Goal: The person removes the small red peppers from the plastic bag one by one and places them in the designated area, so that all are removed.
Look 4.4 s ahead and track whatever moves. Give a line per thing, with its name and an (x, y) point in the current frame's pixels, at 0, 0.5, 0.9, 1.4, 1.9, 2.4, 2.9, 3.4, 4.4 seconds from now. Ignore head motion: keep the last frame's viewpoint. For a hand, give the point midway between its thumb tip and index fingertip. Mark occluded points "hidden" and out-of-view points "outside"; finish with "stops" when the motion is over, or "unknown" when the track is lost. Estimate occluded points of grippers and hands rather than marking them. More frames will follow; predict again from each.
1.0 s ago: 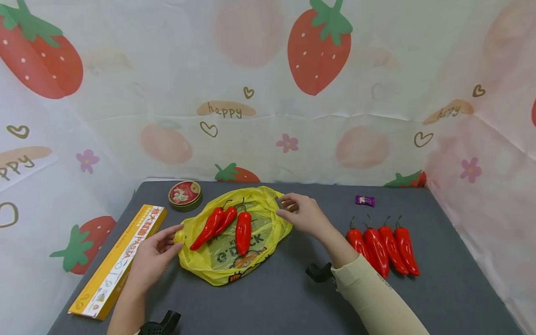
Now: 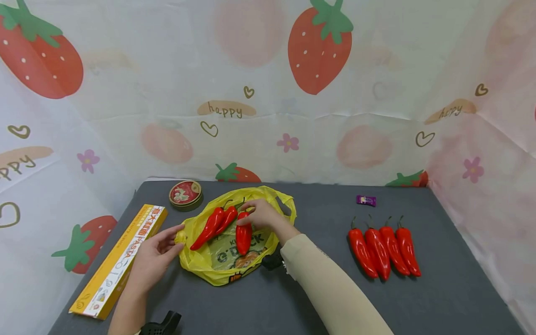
small red pepper: (243, 233) (247, 230) (248, 224) (256, 226) (276, 230) (301, 241) (331, 242) (343, 249) (345, 255)
right hand: (237, 213) (239, 213) (240, 206) (247, 206) (265, 209) (288, 219) (316, 219) (328, 226) (329, 228)

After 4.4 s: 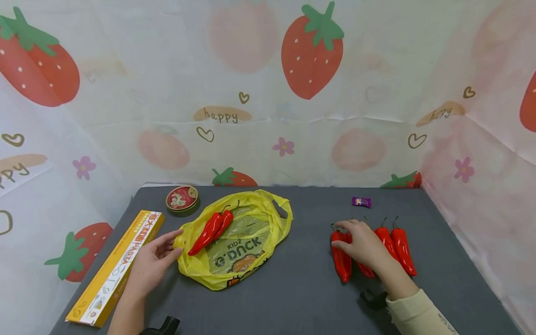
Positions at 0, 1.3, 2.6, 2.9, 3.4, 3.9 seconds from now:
small red pepper: (206, 234) (206, 234) (205, 234) (208, 232) (234, 221) (267, 221)
right hand: (325, 230) (249, 208) (213, 215) (215, 211) (241, 198) (267, 196)

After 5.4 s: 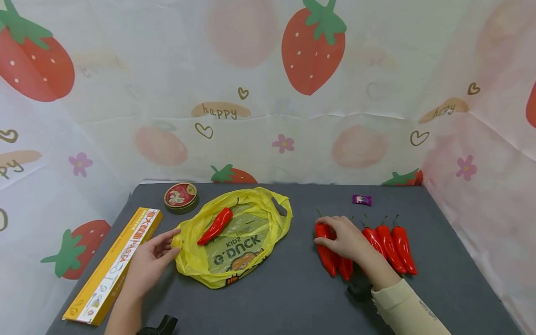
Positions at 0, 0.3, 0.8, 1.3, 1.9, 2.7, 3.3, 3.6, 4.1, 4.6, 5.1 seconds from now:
small red pepper: (326, 248) (329, 252) (334, 255) (331, 252) stops
small red pepper: (217, 225) (217, 225) (217, 225) (217, 225) (217, 225) (217, 225) (217, 225) (215, 227) (213, 231) (227, 225) (246, 225)
right hand: (309, 228) (313, 229) (318, 230) (317, 227) (289, 210) (243, 201) (227, 202) (223, 207) (223, 213) (229, 203) (239, 199)

